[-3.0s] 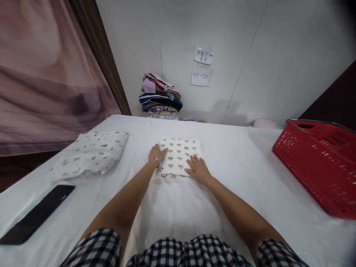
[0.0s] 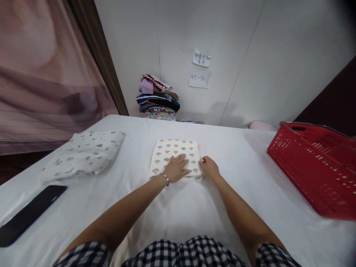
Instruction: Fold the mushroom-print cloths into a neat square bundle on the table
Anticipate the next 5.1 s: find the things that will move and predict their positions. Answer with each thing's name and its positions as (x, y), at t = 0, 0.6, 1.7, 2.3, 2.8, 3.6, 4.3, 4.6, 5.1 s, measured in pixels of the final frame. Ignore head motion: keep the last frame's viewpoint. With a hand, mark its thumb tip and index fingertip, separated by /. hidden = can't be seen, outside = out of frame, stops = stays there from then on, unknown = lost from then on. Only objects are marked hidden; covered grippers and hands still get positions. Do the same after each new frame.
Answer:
folded cream mushroom-print cloth: (176, 158) (177, 158) (177, 158) (178, 158) (178, 159) (171, 160) (171, 160) stops
right hand: (200, 161)/(201, 160) (199, 154)/(198, 156) (199, 156)/(198, 156) (195, 148)/(194, 143) (185, 151)/(188, 146) (188, 168)/(193, 156) (187, 153)/(190, 151) (188, 159)/(191, 157) (167, 168)/(167, 158)

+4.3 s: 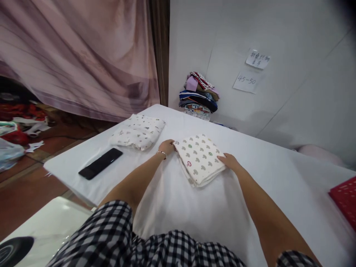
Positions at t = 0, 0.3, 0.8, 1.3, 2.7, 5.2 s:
left hand: (174, 146)/(176, 143) (173, 144)/(174, 141) (180, 161)/(180, 163) (182, 161)/(183, 163) unknown
right hand: (218, 157)/(221, 156) (218, 163)/(221, 162) (197, 165)/(198, 154) (192, 162)/(193, 153) (193, 160)/(194, 153) (207, 144)/(211, 144)

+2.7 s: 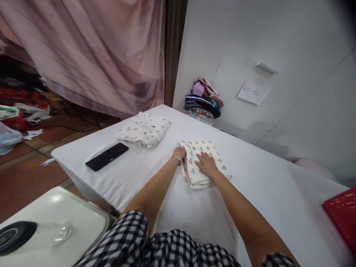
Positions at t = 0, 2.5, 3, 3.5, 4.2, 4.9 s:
right hand: (196, 162)/(197, 155) (210, 148)/(213, 148) (217, 162)/(219, 162) (217, 163)/(219, 163) (195, 170)/(194, 159) (183, 164)/(183, 156)

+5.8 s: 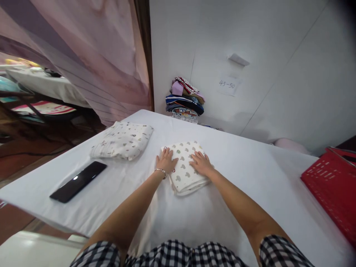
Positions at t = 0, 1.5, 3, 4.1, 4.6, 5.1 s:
folded cream mushroom-print cloth: (186, 167) (201, 165) (202, 168) stops
left hand: (178, 157)/(174, 151) (188, 184)/(179, 169) (195, 166)/(194, 157) (196, 164)/(193, 155) unknown
right hand: (191, 161)/(190, 154) (220, 158)/(224, 152) (206, 168)/(211, 159) (223, 165)/(224, 168) (223, 164)/(224, 166) (226, 165)/(226, 166)

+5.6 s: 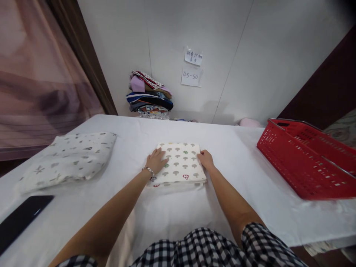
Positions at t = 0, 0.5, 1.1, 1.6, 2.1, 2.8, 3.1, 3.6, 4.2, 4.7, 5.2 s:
folded cream mushroom-print cloth: (179, 163) (179, 164) (177, 166) (178, 165) (178, 163) (166, 157) stops
left hand: (167, 158)/(165, 151) (167, 160)/(166, 152) (172, 164)/(169, 155) (161, 158)/(157, 153) unknown
right hand: (199, 155)/(199, 154) (200, 155)/(199, 156) (182, 152)/(188, 145) (193, 154)/(198, 148) (197, 163)/(204, 154) (192, 163)/(190, 164) (191, 165)/(189, 163) (192, 162)/(191, 163) (189, 161)/(189, 163) (190, 161)/(190, 162) (187, 163)/(187, 164)

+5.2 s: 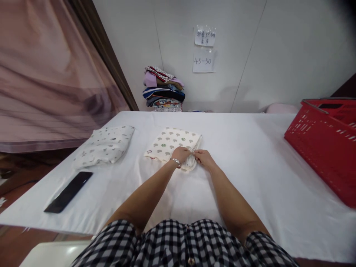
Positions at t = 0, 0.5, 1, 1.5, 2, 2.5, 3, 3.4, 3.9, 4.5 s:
left hand: (190, 153)/(190, 156) (189, 153)/(190, 154) (190, 154)/(191, 151) (190, 154)/(191, 151) (191, 154)/(190, 150) (189, 153)/(190, 151) (195, 157)/(191, 152) (190, 155)/(190, 153) (196, 162)/(195, 158) (150, 160)/(148, 150)
right hand: (193, 153)/(193, 154) (194, 154)/(195, 154) (196, 152)/(197, 154) (195, 153)/(197, 155) (197, 151)/(198, 154) (195, 155)/(196, 158) (195, 154)/(197, 155) (197, 153)/(199, 156) (196, 149)/(194, 145) (182, 168)/(178, 161)

